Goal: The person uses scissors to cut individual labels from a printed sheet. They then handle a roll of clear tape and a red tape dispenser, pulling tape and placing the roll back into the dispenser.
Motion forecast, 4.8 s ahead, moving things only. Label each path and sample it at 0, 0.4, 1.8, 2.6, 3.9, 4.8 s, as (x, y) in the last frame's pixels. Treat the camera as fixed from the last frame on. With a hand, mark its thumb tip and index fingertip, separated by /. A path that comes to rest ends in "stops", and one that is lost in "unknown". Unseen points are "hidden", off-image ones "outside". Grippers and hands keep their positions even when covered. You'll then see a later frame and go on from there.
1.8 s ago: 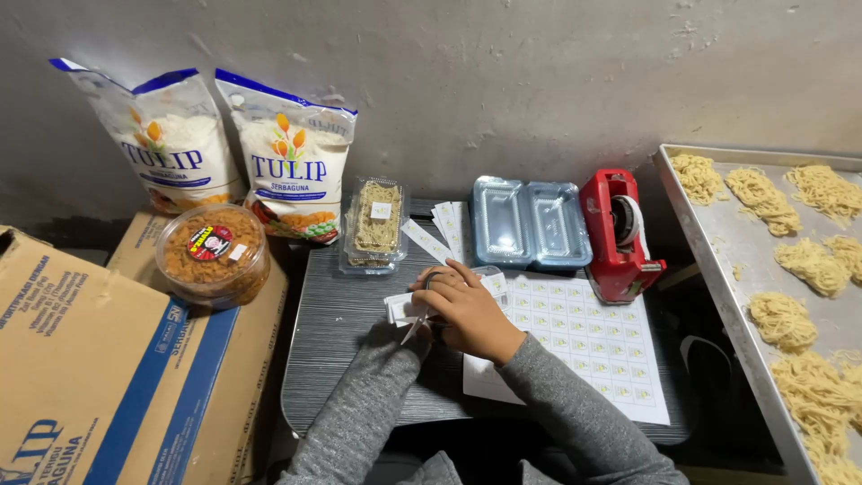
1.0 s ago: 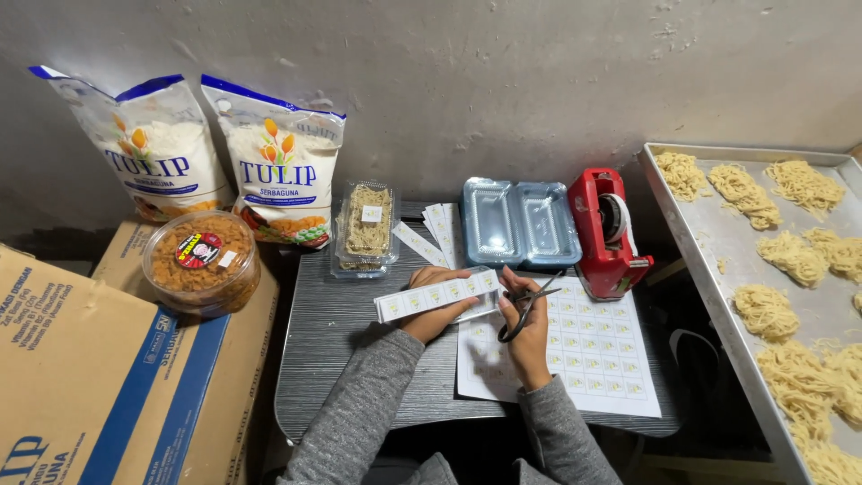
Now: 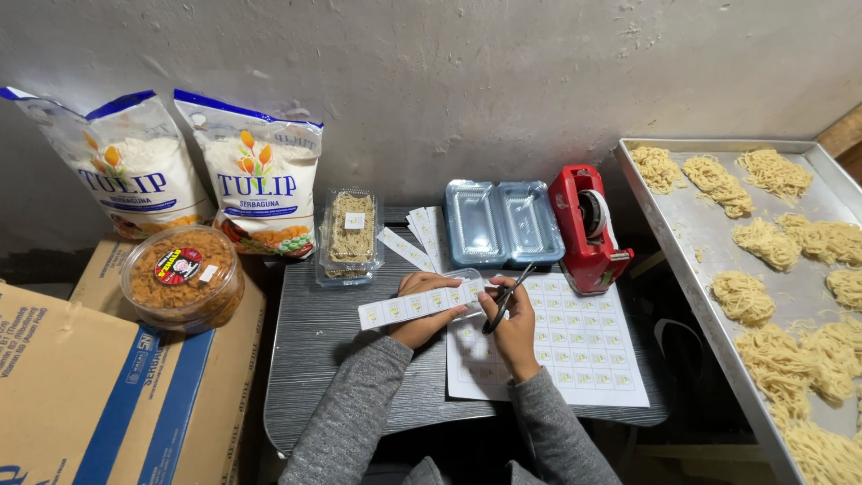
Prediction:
black-handled scissors: (505, 298) (507, 288) (478, 326) stops
right hand: (480, 295)/(494, 280) (481, 290)/(493, 276) (460, 325)/(454, 328) (461, 328)/(458, 338) (460, 321)/(454, 336) (458, 318)/(456, 339)

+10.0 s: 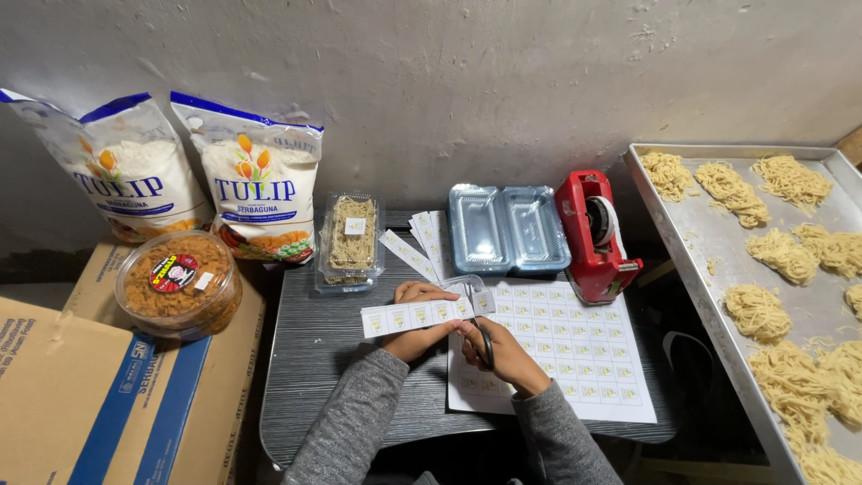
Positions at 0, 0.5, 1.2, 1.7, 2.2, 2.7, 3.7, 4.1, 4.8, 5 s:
black-handled scissors: (480, 327) (483, 323) (504, 319) (490, 294) (481, 313) (494, 294) (516, 291) (507, 288) (512, 285) (514, 284)
stack of printed label strips: (416, 314) (410, 312) (398, 305) (394, 303) (396, 301) (417, 315) (436, 304) (427, 311) (433, 311) (436, 310)
left hand: (460, 325)/(455, 296) (454, 319)/(450, 289) (446, 302)/(434, 276) (447, 297)/(433, 272) (446, 298)/(433, 273) (462, 323)/(456, 293) (435, 308)/(433, 309) (461, 328)/(450, 290) stops
right hand: (460, 321)/(459, 341) (465, 319)/(462, 337) (474, 318)/(482, 300) (477, 301)/(485, 276) (465, 315)/(467, 293) (461, 302)/(475, 286) (483, 295)/(497, 281) (474, 294)/(487, 280) (480, 293)/(493, 278) (484, 292)/(495, 276)

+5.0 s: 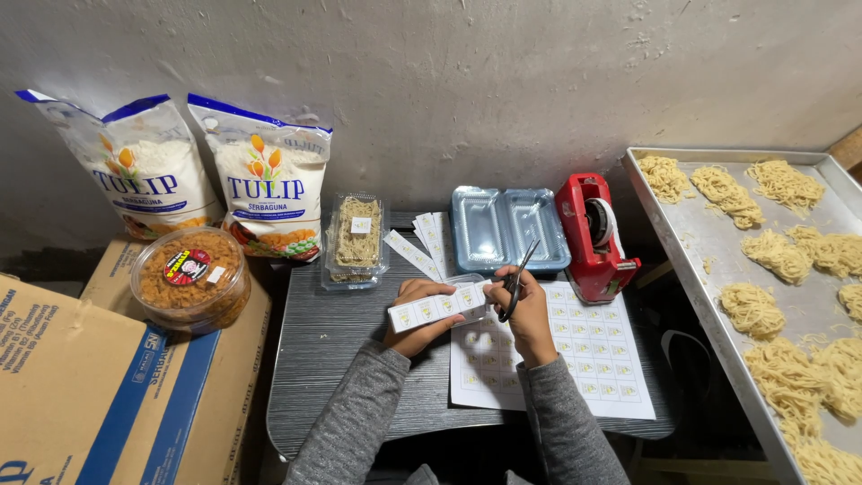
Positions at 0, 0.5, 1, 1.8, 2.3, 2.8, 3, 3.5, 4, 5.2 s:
black-handled scissors: (515, 282) (517, 286) (491, 340) (489, 330) (488, 331) (485, 328) stops
right hand: (485, 289)/(497, 274) (491, 284)/(496, 279) (468, 341)/(466, 348) (468, 330)/(464, 337) (468, 331)/(467, 342) (468, 325)/(467, 343) stops

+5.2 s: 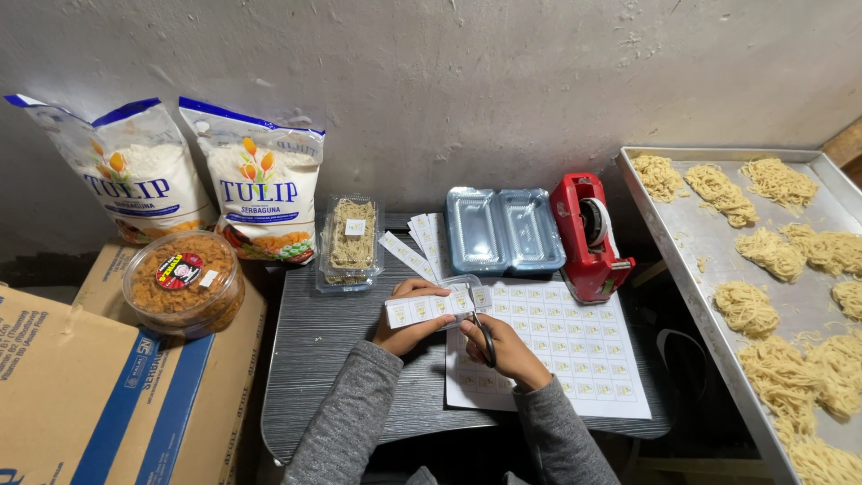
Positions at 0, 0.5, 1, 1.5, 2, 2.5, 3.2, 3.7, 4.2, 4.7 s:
black-handled scissors: (480, 325) (481, 324) (493, 313) (506, 306) (527, 302) (532, 299) (508, 304) (508, 305) (517, 301) (519, 298)
stack of printed label strips: (430, 307) (432, 308) (432, 309) (436, 314) (460, 303) (463, 301) (461, 307) (463, 309) stops
left hand: (451, 321)/(447, 292) (451, 323)/(449, 295) (452, 324)/(448, 295) (460, 329)/(456, 298) (450, 323)/(446, 291) (450, 320)/(445, 287) (465, 321)/(459, 293) (464, 323)/(461, 299) (460, 323)/(456, 296) (459, 322)/(463, 306)
right hand: (460, 322)/(462, 340) (461, 324)/(461, 338) (471, 308)/(468, 318) (475, 315)/(483, 297) (497, 310)/(507, 291) (502, 306)/(513, 290) (479, 312)/(489, 295) (481, 308)/(491, 295) (489, 305)/(499, 291) (492, 302)/(502, 288)

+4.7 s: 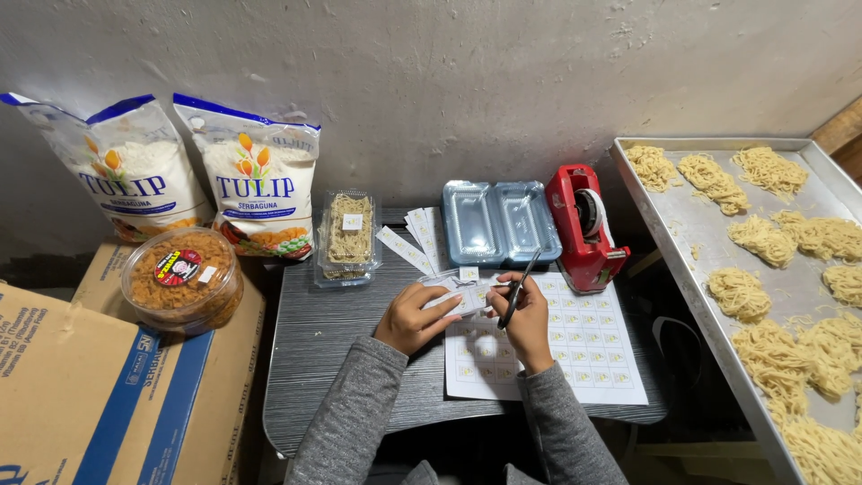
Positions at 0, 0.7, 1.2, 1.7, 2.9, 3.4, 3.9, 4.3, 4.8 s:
black-handled scissors: (516, 290) (485, 345) (481, 333) (482, 335) (476, 330) (476, 323) (475, 320) (498, 299) (513, 291)
right hand: (489, 294)/(499, 280) (470, 345)/(462, 358) (461, 332)/(458, 340) (463, 334)/(462, 346) (456, 328)/(460, 345) (454, 322)/(457, 339) (454, 316)/(452, 333) (467, 307)/(479, 293) (482, 298)/(495, 281)

